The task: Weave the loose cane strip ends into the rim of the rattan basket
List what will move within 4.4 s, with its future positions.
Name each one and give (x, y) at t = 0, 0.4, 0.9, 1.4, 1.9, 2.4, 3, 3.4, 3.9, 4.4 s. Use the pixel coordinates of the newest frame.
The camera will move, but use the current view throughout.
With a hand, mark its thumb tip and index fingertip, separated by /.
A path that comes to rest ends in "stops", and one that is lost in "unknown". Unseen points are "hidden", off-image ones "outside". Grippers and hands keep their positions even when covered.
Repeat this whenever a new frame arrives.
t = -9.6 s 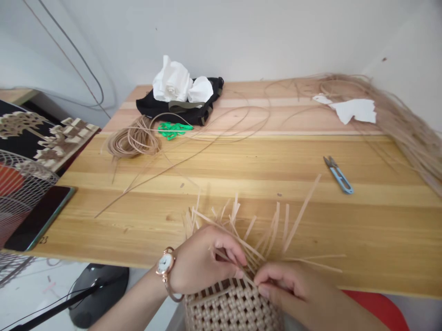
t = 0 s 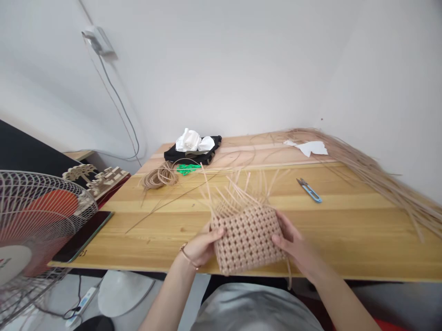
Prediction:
woven rattan basket with loose strip ends: (247, 239) (251, 246) (246, 237) (236, 246) (235, 246) (236, 245) (237, 244) (235, 240) (235, 240) (232, 245)
left hand: (226, 232)/(234, 216) (235, 236)/(234, 213) (231, 231)/(222, 207) (221, 231)/(215, 217) (260, 219)/(265, 220) (259, 216)/(260, 217) (257, 210)/(260, 213) (257, 208)/(260, 213) (251, 206)/(252, 210) (255, 222)/(261, 226)
right hand: (271, 231)/(269, 210) (265, 237)/(267, 220) (266, 222)/(267, 216) (286, 234)/(286, 237) (281, 212)/(276, 212) (268, 229)/(276, 242) (260, 220)/(256, 226) (255, 221)/(263, 220) (253, 210)/(255, 215) (256, 201)/(253, 210)

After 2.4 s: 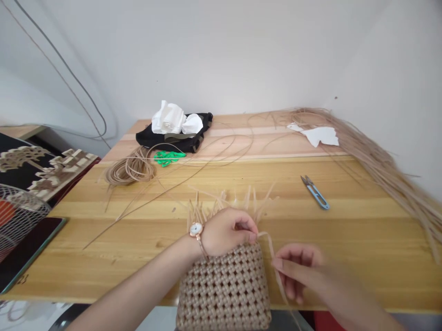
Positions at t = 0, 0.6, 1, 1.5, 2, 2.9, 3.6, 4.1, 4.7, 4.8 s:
woven rattan basket with loose strip ends: (224, 285) (225, 285) (224, 284) (224, 276) (219, 288) (217, 293) (215, 289) stops
left hand: (256, 239)/(258, 241) (256, 236)/(259, 239) (256, 236)/(260, 243) (247, 225)/(247, 227) (251, 247)/(258, 252) (255, 252)/(255, 241) (249, 240)/(251, 240) (244, 238)/(246, 238) (248, 241)/(249, 241) (249, 243)/(249, 245)
right hand: (269, 262)/(277, 278) (257, 246)/(252, 249) (250, 247)/(262, 249) (249, 231)/(250, 232) (254, 223)/(249, 231) (254, 227)/(250, 223) (258, 257)/(253, 261) (272, 262)/(269, 256) (256, 244)/(253, 252) (256, 238)/(254, 248)

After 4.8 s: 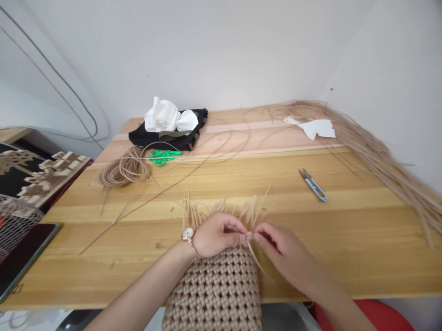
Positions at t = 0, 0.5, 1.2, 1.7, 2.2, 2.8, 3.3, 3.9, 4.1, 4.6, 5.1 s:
woven rattan basket with loose strip ends: (215, 287) (214, 287) (214, 287) (212, 286) (212, 290) (212, 292) (214, 297) (214, 292) (214, 295) (213, 300) (210, 301)
left hand: (249, 239)/(250, 242) (248, 245)/(244, 240) (245, 243)/(243, 238) (245, 249)/(241, 243) (244, 252)/(242, 248) (245, 256)/(244, 254) (252, 275)/(248, 270) (257, 250)/(246, 266) (259, 260)/(248, 271) (249, 263)/(240, 273) (239, 261)/(239, 265)
right hand: (256, 234)/(255, 244) (259, 236)/(254, 234) (253, 268)/(249, 257) (249, 254)/(251, 257) (245, 244)/(251, 254) (252, 237)/(244, 248) (257, 235)/(239, 233) (243, 246)/(241, 242) (244, 245)/(242, 245) (242, 256)/(252, 268) (242, 271)/(237, 273)

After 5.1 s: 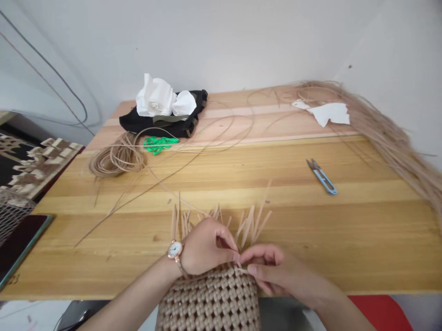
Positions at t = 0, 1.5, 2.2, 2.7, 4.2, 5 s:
woven rattan basket with loose strip ends: (209, 298) (213, 305) (215, 306) (216, 305) (221, 306) (220, 309)
left hand: (241, 257)/(241, 261) (243, 262)/(234, 262) (241, 259)/(232, 258) (240, 254)/(231, 256) (248, 269)/(252, 265) (248, 276)/(253, 277)
right hand: (244, 268)/(238, 268) (271, 273)/(280, 287) (254, 279)/(243, 285) (243, 283)/(247, 286) (244, 274)/(250, 282) (259, 285)/(258, 291)

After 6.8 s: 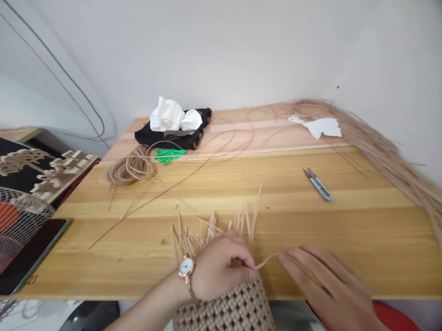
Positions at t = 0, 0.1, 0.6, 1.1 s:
woven rattan basket with loose strip ends: (225, 307) (228, 306) (229, 293) (225, 297)
left hand: (261, 277)/(256, 283) (264, 278)/(260, 283) (252, 258)/(251, 263) (252, 269)/(256, 261)
right hand: (302, 269)/(280, 260) (283, 259)/(272, 253) (306, 251)/(287, 240) (261, 265)/(264, 284)

